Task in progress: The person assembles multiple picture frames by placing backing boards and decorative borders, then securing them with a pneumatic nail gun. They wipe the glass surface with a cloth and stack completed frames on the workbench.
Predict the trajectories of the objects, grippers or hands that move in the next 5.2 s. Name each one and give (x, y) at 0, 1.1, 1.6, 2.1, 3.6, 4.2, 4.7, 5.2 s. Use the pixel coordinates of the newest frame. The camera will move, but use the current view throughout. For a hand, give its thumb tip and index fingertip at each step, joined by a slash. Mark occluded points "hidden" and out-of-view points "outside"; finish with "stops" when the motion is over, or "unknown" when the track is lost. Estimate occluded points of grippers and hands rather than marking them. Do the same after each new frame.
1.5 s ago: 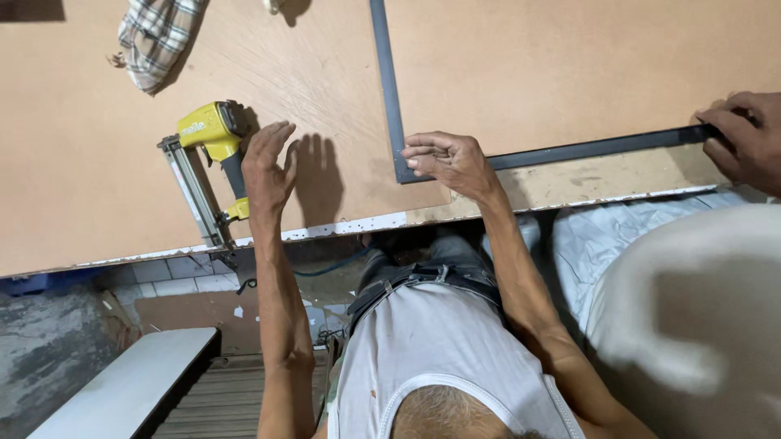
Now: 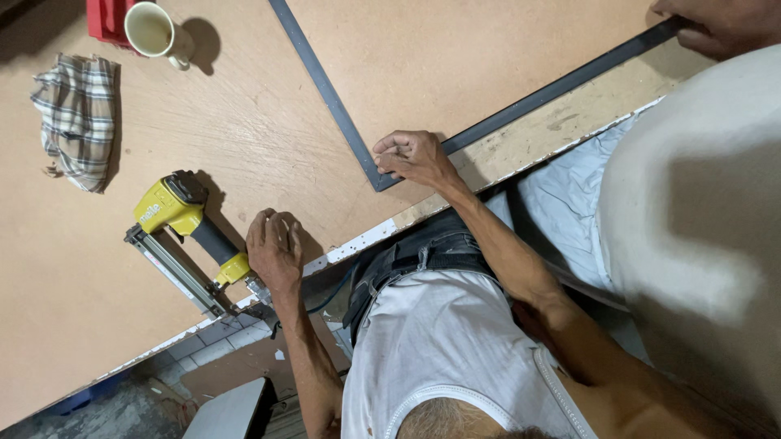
yellow pneumatic nail gun: (183, 238) (183, 238) (192, 231) (200, 192) (172, 205) stops
plaid cloth: (78, 119) (78, 119) (78, 119) (78, 119) (78, 119) (78, 119) (78, 119) (140, 190)
left hand: (295, 225)/(283, 216) (293, 285)/(286, 278) (181, 300)/(180, 292) (155, 257)/(160, 249) outside outside outside outside
right hand: (379, 159)/(378, 150) (280, 217)/(280, 188) (243, 220)/(249, 192) (248, 175)/(249, 140) unknown

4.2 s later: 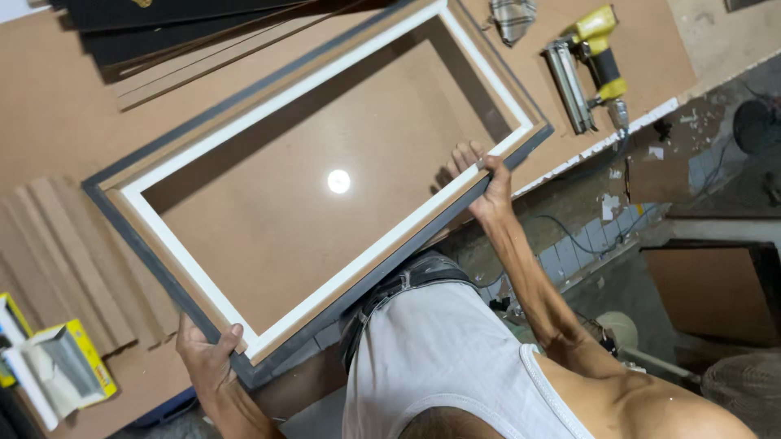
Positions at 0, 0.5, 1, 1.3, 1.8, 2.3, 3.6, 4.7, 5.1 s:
glazed picture frame with white inner border: (320, 177) (373, 142) (380, 143) stops
plaid cloth: (512, 18) (512, 18) (518, 70) (450, 138) (348, 183) (295, 209) (277, 194) (302, 257) (386, 193)
left hand: (236, 326)/(206, 293) (243, 267)/(216, 259) (240, 248)/(210, 241) (223, 182)/(194, 168) (235, 175)/(199, 171) (227, 179)/(195, 171) (223, 182)/(192, 176) unknown
right hand: (483, 156)/(475, 145) (514, 53)/(528, 13) (521, 51)/(524, 14) (437, 156)/(440, 112) (340, 214)/(330, 165) (290, 250)/(280, 200) (271, 236)/(242, 187) (325, 271)/(292, 271) (397, 230)/(365, 224)

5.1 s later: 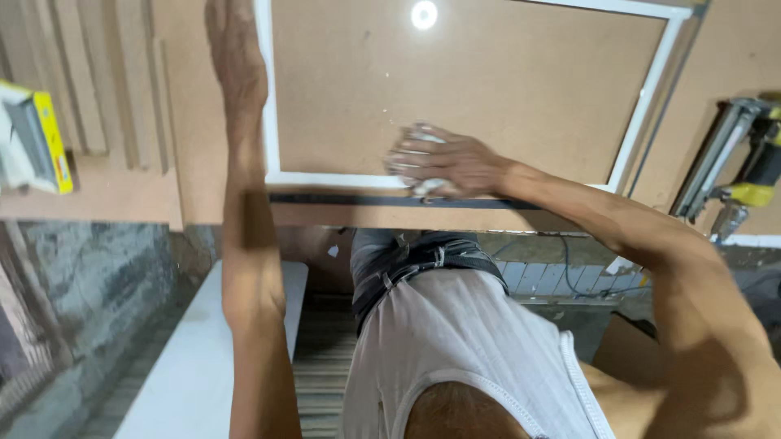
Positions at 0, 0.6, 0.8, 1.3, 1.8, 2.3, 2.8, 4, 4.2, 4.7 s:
plaid cloth: (421, 161) (335, 94) (321, 138) (370, 111) (682, 135) outside stops
black calligraphy board with brown back: hidden hidden hidden hidden outside outside outside (422, 56) (431, 73) (438, 78)
left hand: (244, 2)/outside (259, 9)/outside (263, 8)/outside (255, 15)/outside (253, 7)/outside (250, 2)/outside outside (199, 136)/(207, 116) (237, 163)/(224, 146) (239, 163)/(226, 147)
right hand: (411, 193)/(383, 166) (323, 111)/(346, 49) (322, 165)/(319, 106) (338, 129)/(358, 65) (628, 112)/(664, 68) outside outside (631, 139)/(636, 131) (607, 156)/(627, 143) (608, 149)/(635, 133)

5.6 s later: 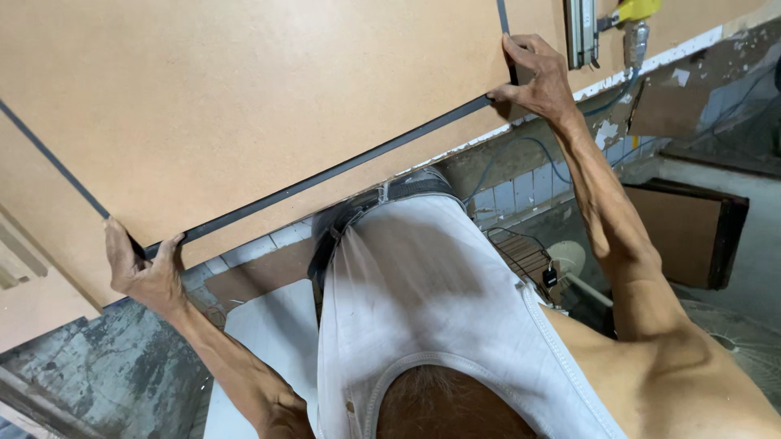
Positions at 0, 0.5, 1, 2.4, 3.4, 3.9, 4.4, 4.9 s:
yellow pneumatic nail gun: (610, 18) (610, 18) (610, 18) outside (569, 119) (560, 129) (570, 58) (563, 8)
left hand: (180, 234)/(120, 220) (172, 99)/(77, 44) (116, 19)/outside outside unknown
right hand: (491, 98)/(502, 42) (344, 23)/outside outside outside (607, 135)/(586, 86) (597, 142)/(576, 96) (599, 74)/(582, 26) (594, 19)/outside

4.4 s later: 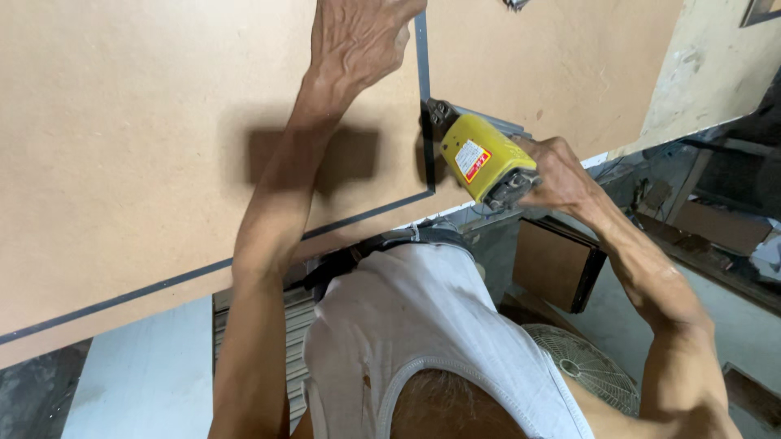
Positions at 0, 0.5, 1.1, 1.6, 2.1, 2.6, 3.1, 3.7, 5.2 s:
yellow pneumatic nail gun: (486, 156) (483, 102) (523, 85) (343, 163) (183, 148) (261, 74) (296, 121) (277, 147) (292, 204)
left hand: (392, 17)/(411, 3) (401, 30)/(410, 10) (391, 19)/outside (215, 185)/(249, 178) (25, 182)/(77, 186) outside outside outside (74, 165)/(67, 143)
right hand: (505, 190)/(497, 145) (508, 139)/(500, 91) (516, 140)/(513, 102) (395, 177)/(380, 125) (264, 136)/(243, 87) (311, 65)/(293, 41) (336, 113)/(329, 96) (317, 146)/(309, 112) (304, 198)/(299, 163)

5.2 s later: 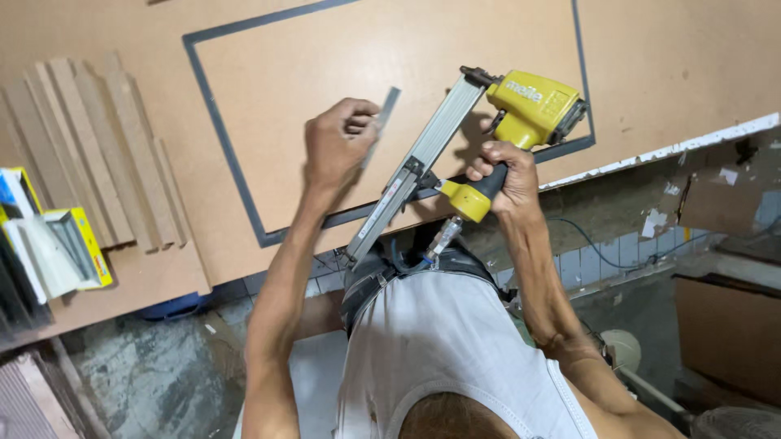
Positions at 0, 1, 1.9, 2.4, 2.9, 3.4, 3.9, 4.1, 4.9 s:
yellow pneumatic nail gun: (500, 132) (564, 162) (579, 145) (699, 166) (623, 117) (616, 100) (646, 68) (635, 28) (610, 2)
strip of nails: (383, 119) (522, 142) hidden hidden hidden hidden hidden hidden hidden
left hand: (370, 122)/(371, 108) (520, 143)/(532, 128) (442, 157)/(461, 141) (455, 79)/(448, 46) (529, 34)/(539, 23) (530, 28)/(546, 19) (522, 26)/outside (452, 43)/(441, 4) (314, 60)/(310, 71)
right hand: (493, 152)/(487, 129) (554, 181)/(550, 156) (584, 173)/(566, 143) (683, 209)/(693, 181) (647, 137)/(631, 95) (646, 118)/(630, 78) (660, 106)/(646, 78) (640, 67)/(619, 47) (611, 22)/(603, 4)

